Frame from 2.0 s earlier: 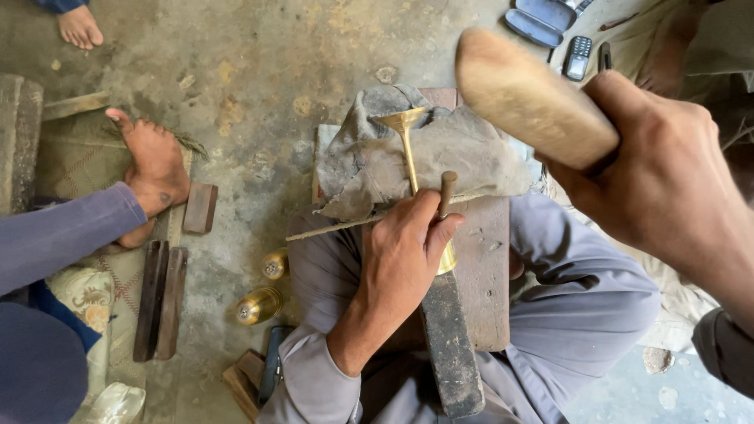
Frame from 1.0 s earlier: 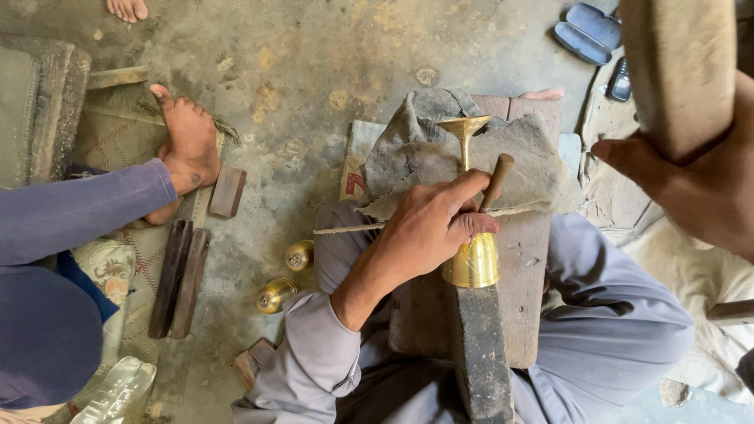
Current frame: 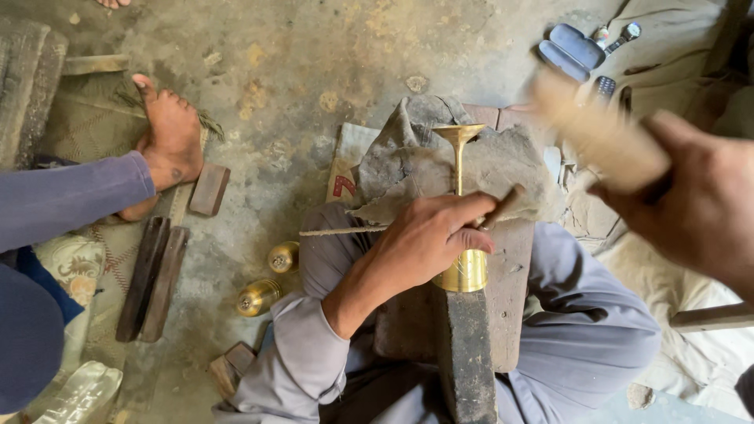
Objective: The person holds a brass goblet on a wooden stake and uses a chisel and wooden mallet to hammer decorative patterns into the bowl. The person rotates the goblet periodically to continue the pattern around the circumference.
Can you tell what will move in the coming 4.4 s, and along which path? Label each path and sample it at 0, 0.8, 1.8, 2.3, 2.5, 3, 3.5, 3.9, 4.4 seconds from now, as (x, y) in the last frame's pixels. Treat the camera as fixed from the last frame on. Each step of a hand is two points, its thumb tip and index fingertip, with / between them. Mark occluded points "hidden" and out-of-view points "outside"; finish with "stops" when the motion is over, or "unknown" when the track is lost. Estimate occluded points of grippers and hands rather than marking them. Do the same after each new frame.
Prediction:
wooden mallet bar: (613, 144) (640, 297) (552, 346) (590, 335) (612, 336) (753, 250) (576, 145) (649, 89) (614, 198)
small metal chisel: (500, 210) (360, 234) (380, 317) (376, 265) (385, 220) (461, 186) (467, 194) (475, 190) (486, 209)
left hand: (491, 240)/(485, 219) (382, 251)/(373, 236) (398, 334)/(390, 317) (398, 278)/(387, 260) (410, 239)/(398, 214) (479, 214)/(470, 184) (485, 211)/(474, 186) (490, 218)/(482, 192) (490, 232)/(491, 195)
right hand: (606, 180)/(632, 147) (587, 297)/(607, 299) (525, 333)/(533, 318) (555, 334)/(578, 329) (579, 341)/(610, 329) (667, 303)/(745, 238) (658, 152)/(624, 79) (683, 182)/(677, 95) (708, 227)/(717, 155)

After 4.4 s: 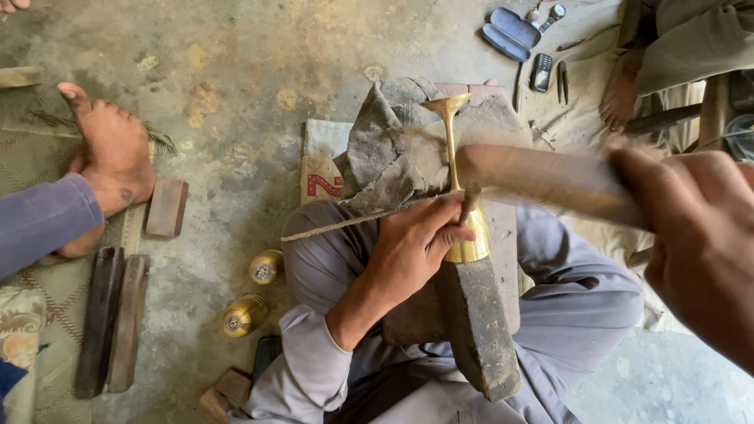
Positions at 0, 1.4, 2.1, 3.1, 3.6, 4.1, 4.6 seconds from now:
wooden mallet bar: (577, 185) (673, 202) (628, 50) (478, 173) (505, 173) (515, 71) (455, 164)
small metal chisel: (467, 208) (429, 200) (454, 190) (436, 213) (428, 222) (449, 190) (417, 232)
left hand: (472, 230)/(469, 195) (449, 216)/(438, 200) (473, 209)/(456, 172) (448, 235)/(436, 232) (448, 215)/(436, 205) (469, 206)/(449, 176) (436, 228)/(425, 220)
right hand: (654, 200)/(655, 140) (695, 242)/(712, 172) (645, 139)/(649, 48) (522, 143)/(464, 119) (613, 150)/(542, 96) (600, 113)/(561, 37) (477, 144)/(433, 122)

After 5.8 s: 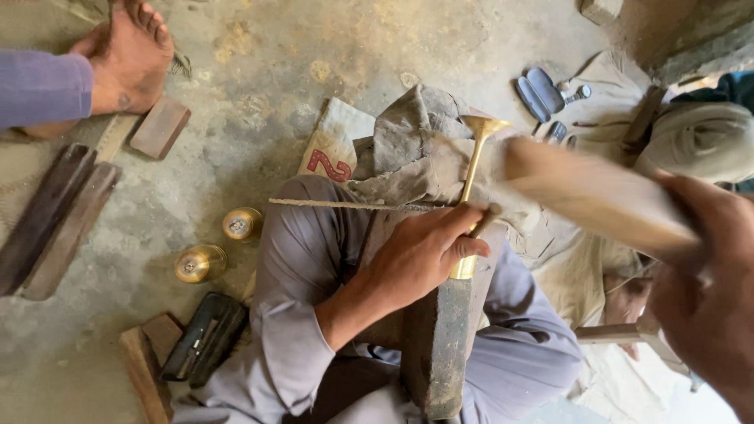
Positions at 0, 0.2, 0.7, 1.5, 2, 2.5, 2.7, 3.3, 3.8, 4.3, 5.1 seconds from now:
wooden mallet bar: (613, 206) (650, 272) (633, 308) (537, 175) (537, 190) (553, 196) (588, 228) (571, 341) (621, 351) (643, 332) (526, 168)
small metal chisel: (482, 225) (520, 242) (498, 229) (444, 215) (424, 227) (444, 228) (473, 228) (529, 301) (518, 261) (512, 268) (430, 212)
left hand: (492, 247)/(490, 217) (493, 243)/(528, 235) (484, 239)/(505, 228) (462, 227)/(448, 220) (450, 238)/(437, 232) (464, 246)/(450, 229) (487, 249)/(476, 225) (510, 272)/(539, 283) (492, 257)/(528, 252) (481, 250)/(521, 259) (448, 229)/(435, 227)
right hand: (659, 254)/(673, 182) (633, 309)/(672, 272) (626, 337)/(658, 314) (591, 181)/(592, 158) (591, 200)/(605, 155) (603, 217)/(611, 178) (630, 244)/(633, 211) (557, 339)/(574, 348) (567, 354)/(589, 363) (578, 317)/(606, 320) (587, 188)/(601, 140)

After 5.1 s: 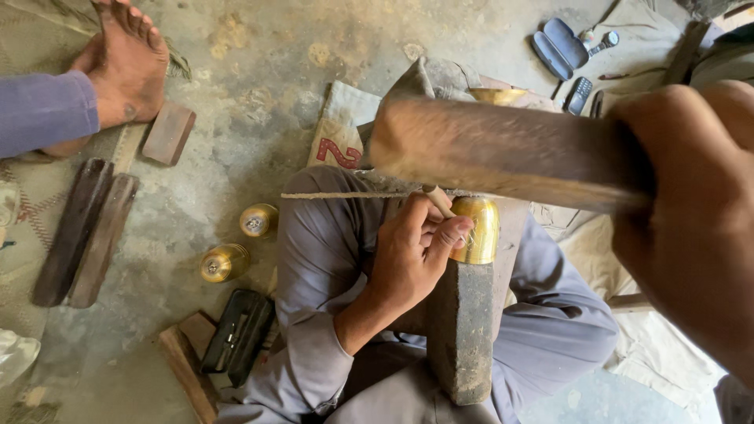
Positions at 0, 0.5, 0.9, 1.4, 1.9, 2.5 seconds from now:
wooden mallet bar: (542, 155) (544, 184) (530, 184) (533, 217) (565, 202) (504, 217)
small metal chisel: (444, 206) (441, 216) (429, 235) (404, 231) (380, 227) (388, 223)
left hand: (465, 222)/(451, 220) (460, 224)/(449, 219) (462, 239)/(445, 233) (466, 244)/(460, 227) (407, 237)/(396, 236) (414, 239)/(398, 219)
right hand: (615, 171)/(629, 117) (595, 183)/(601, 144) (613, 203)/(613, 154) (602, 212)/(595, 177) (545, 236)/(576, 212) (477, 236)/(479, 219)

